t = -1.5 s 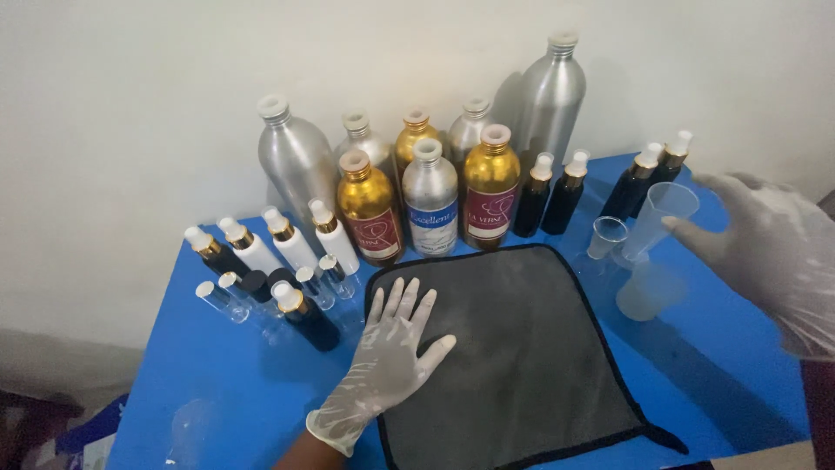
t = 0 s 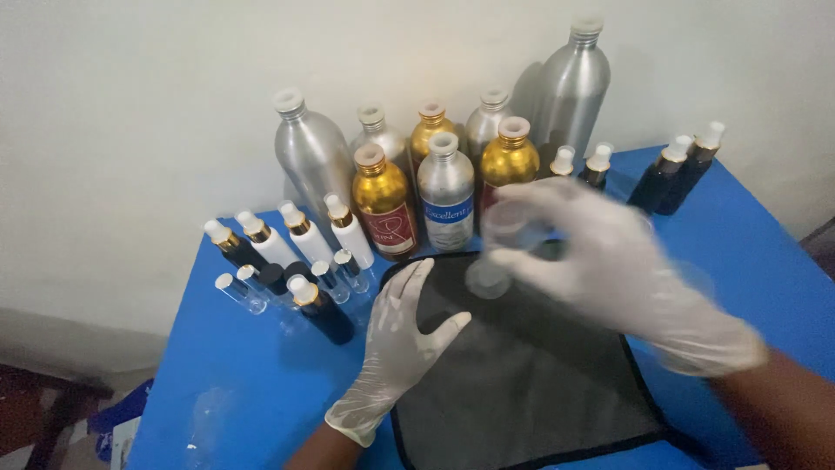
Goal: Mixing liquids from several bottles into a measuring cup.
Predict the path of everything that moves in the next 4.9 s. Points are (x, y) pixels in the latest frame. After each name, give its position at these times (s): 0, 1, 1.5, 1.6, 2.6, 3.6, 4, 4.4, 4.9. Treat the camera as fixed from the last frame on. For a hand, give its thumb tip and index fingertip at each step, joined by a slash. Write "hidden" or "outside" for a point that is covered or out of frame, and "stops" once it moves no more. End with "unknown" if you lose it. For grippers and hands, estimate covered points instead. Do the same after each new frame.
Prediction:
tall clear conical measuring cup: (502, 245) (422, 251) (427, 262) (428, 260) (430, 246) stops
gold bottle with maroon label: (509, 170) (509, 170) (509, 170) (510, 185) (534, 189) (552, 242) (548, 242) (550, 247) (549, 250)
white bottle cap with red rim: (514, 127) (514, 127) (514, 127) (513, 122) (543, 117) (564, 195) (543, 197) (550, 195) (551, 195)
left hand: (467, 319)/(427, 260) (441, 289)/(416, 276) (435, 288)/(415, 277) (435, 286)/(413, 272) (432, 286)/(380, 241) (550, 235)/(562, 206) (573, 210)/(515, 186) (579, 202)/(554, 157) (565, 202)/(539, 197)
right hand: (504, 261)/(509, 202) (411, 267)/(420, 214) (485, 126)/(508, 90) (488, 139)/(510, 103) (522, 135)/(536, 105) (523, 287)/(540, 206) (517, 288)/(530, 215) stops

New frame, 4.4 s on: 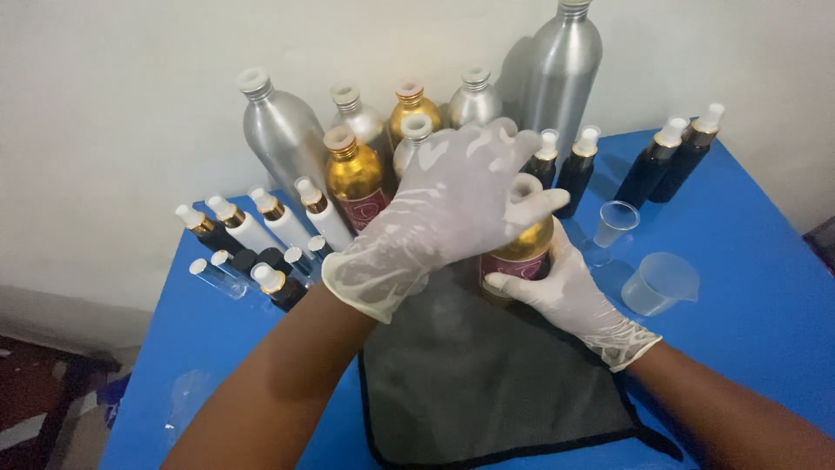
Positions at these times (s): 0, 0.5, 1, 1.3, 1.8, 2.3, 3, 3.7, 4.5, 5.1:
tall clear conical measuring cup: (381, 242) (381, 242) (381, 242) (381, 242) (381, 242) (398, 253) (391, 254) (382, 249) stops
gold bottle with maroon label: (521, 243) (519, 247) (520, 250) (513, 240) (516, 240) (520, 242) (496, 196) (475, 208) (463, 210) (460, 207)
white bottle cap with red rim: (523, 188) (524, 188) (526, 169) (510, 356) (496, 389) stops
left hand: (552, 196)/(530, 147) (536, 196)/(513, 190) (567, 167)/(501, 179) (517, 378)/(499, 355) (483, 368)/(457, 334) (432, 288)/(391, 278) (426, 283)/(402, 280) stops
right hand: (492, 282)/(511, 212) (491, 283)/(511, 212) (491, 282)/(514, 208) (492, 283)/(512, 210) (494, 284)/(516, 211) (492, 291)/(514, 220) (478, 252)/(520, 161) (472, 252)/(506, 168) (479, 246)/(492, 170) (485, 240)/(488, 169)

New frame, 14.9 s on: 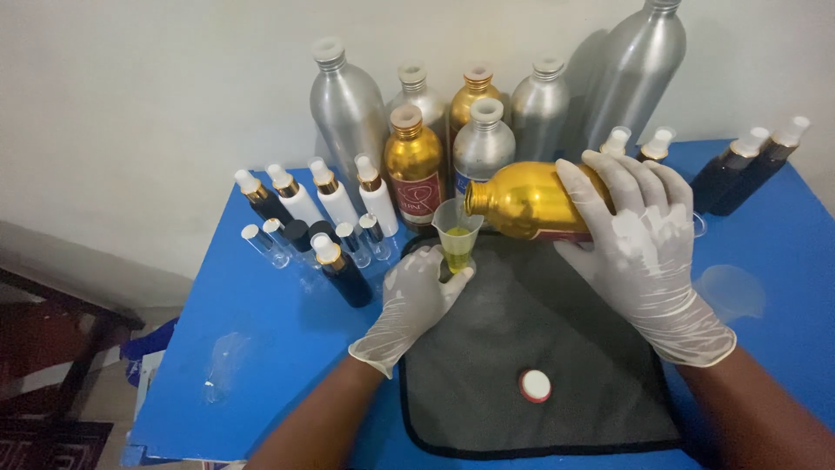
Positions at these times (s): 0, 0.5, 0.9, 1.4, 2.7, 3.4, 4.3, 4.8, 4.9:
gold bottle with maroon label: (536, 201) (535, 202) (536, 201) (535, 205) (557, 221) (548, 227) stops
white bottle cap with red rim: (535, 385) (535, 385) (535, 385) (535, 385) hidden hidden (562, 158) (565, 162) (564, 164)
right hand: (557, 236)/(564, 166) (560, 240)/(561, 169) (560, 239)/(563, 168) (561, 240)/(562, 170) (525, 260)/(563, 185) (522, 423)/(502, 383) (565, 174)/(582, 172) (580, 184)/(575, 163) (582, 183)/(568, 165)

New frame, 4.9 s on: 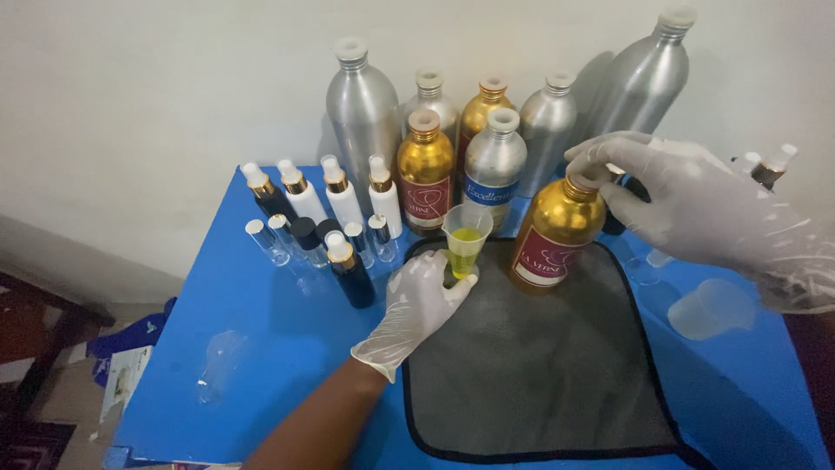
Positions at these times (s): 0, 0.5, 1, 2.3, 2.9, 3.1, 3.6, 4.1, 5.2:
gold bottle with maroon label: (557, 232) (557, 232) (557, 232) (557, 232) (561, 233) (563, 233) (572, 213) (566, 178) (582, 150)
white bottle cap with red rim: (584, 172) (586, 176) (591, 179) (596, 176) (593, 173) (593, 172) (605, 146) (590, 113) (596, 108)
right hand: (599, 190)/(586, 174) (588, 191)/(567, 171) (600, 193)/(577, 176) (600, 191)/(588, 164) (577, 191)/(591, 166) (576, 189)/(589, 171) (586, 164)/(597, 145) (568, 125)/(593, 106) (482, 236)/(503, 172)

